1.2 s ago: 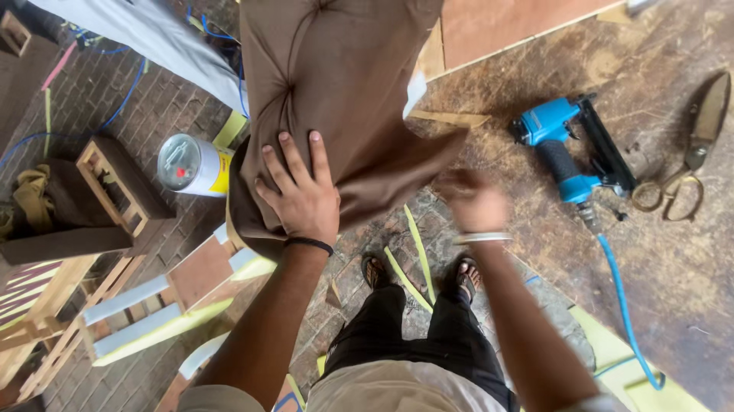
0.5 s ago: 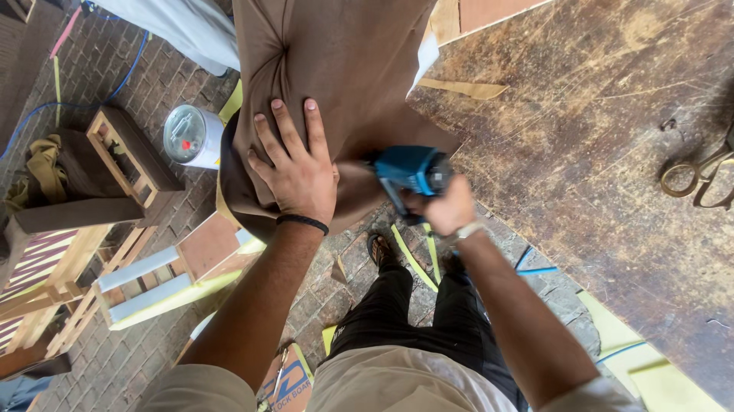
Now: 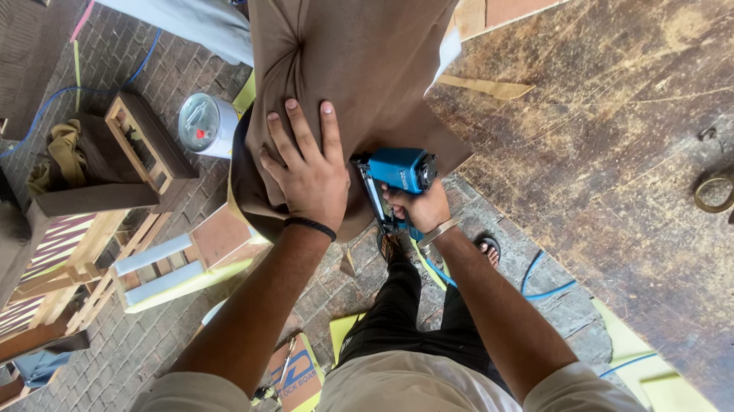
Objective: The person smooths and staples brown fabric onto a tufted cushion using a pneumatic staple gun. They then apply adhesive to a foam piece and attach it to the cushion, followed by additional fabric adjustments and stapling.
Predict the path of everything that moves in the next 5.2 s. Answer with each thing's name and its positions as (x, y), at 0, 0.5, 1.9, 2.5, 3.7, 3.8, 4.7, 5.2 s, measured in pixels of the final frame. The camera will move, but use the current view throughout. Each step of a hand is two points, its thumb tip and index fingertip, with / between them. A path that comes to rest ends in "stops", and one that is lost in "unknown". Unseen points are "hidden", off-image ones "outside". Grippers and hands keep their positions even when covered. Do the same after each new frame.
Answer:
blue pneumatic staple gun: (396, 187) (395, 189) (529, 157) (548, 165) (423, 150) (424, 151) (402, 163) (410, 175)
brown tufted cushion on wooden frame: (342, 51) (343, 44) (361, 17) (369, 11) (343, 20) (347, 16) (346, 7) (348, 8)
left hand: (330, 146)/(324, 103) (327, 141)/(322, 101) (387, 116)/(367, 38) (390, 84)/(394, 34) (373, 102)/(383, 56) (357, 113)/(368, 58) (343, 161)/(328, 92) (310, 148)/(321, 108)
right hand: (386, 196)/(388, 187) (384, 200)/(383, 193) (424, 102)/(431, 105) (480, 150)/(497, 133) (402, 158)/(404, 153) (404, 155)/(407, 152) (385, 175)/(387, 172) (400, 187)/(398, 180)

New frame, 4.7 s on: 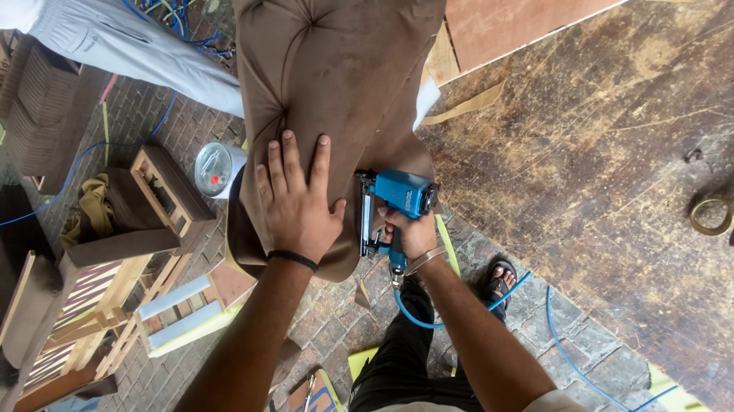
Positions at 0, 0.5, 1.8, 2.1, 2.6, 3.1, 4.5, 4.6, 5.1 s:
blue pneumatic staple gun: (395, 208) (403, 220) (519, 289) (624, 331) (675, 300) stops
brown tufted cushion on wooden frame: (338, 57) (340, 58) (378, 42) (418, 59) (383, 7) outside outside outside outside
left hand: (337, 203)/(321, 139) (303, 192)/(314, 155) (350, 208)/(401, 210) (465, 266)/(490, 276) (393, 100)/(409, 105) (460, 80)/(476, 104) (426, 120)/(460, 125) (422, 127)/(468, 133) (441, 160)/(510, 105)
right hand: (381, 212)/(383, 208) (395, 224)/(394, 217) (535, 311)/(577, 294) (615, 343)/(682, 336) (488, 301)/(501, 301) (422, 172)/(449, 178) (436, 186)/(447, 198) (447, 185)/(455, 193) (468, 184)/(477, 184)

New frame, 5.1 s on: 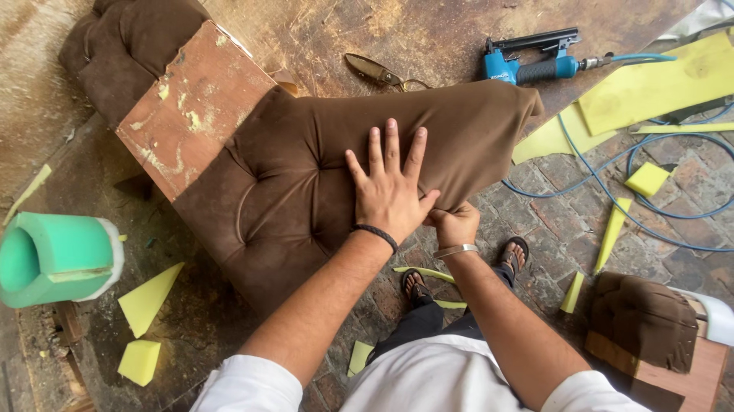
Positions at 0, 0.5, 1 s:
blue pneumatic staple gun: (531, 61) (531, 61) (556, 79)
brown tufted cushion on wooden frame: (304, 172) (318, 171) (330, 183)
right hand: (433, 206)/(434, 197) (527, 138)/(528, 128) (527, 106)/(541, 67)

